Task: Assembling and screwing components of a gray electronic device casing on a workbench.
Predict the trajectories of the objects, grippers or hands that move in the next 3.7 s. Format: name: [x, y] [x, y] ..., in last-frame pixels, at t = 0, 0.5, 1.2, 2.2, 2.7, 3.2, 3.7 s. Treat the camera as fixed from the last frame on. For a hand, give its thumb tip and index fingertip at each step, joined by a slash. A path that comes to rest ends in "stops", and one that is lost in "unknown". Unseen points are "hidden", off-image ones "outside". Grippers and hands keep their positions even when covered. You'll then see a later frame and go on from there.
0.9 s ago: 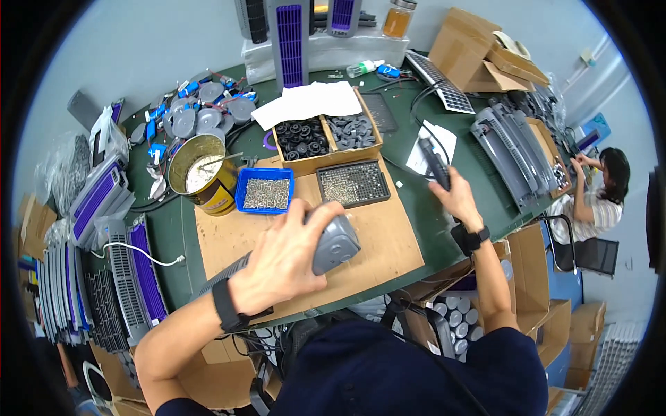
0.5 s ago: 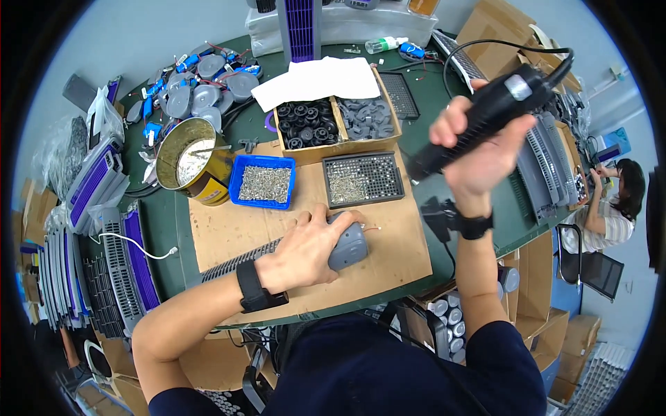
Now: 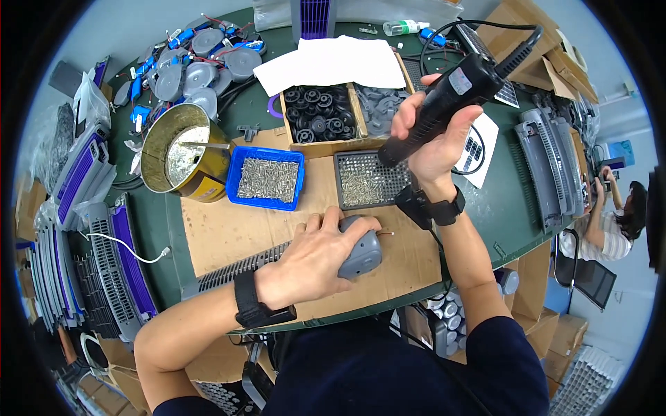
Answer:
long gray vented device casing: [286, 263] [284, 264] [282, 262] [281, 263] [279, 262] [277, 260] [276, 273]
black corded electric screwdriver: [442, 106] [439, 111] [448, 113] [523, 169] [482, 239] [449, 278] [467, 115]
left hand: [345, 279]/[376, 227] [346, 279]/[378, 229] [346, 282]/[377, 230] [350, 279]/[376, 228] [357, 272]/[378, 225] [354, 269]/[377, 223] [337, 284]/[353, 218]
right hand: [488, 113]/[420, 78] [486, 123]/[412, 86] [503, 130]/[429, 77] [605, 223]/[534, 97] [574, 287]/[460, 166] [528, 337]/[412, 216] [531, 138]/[452, 72]

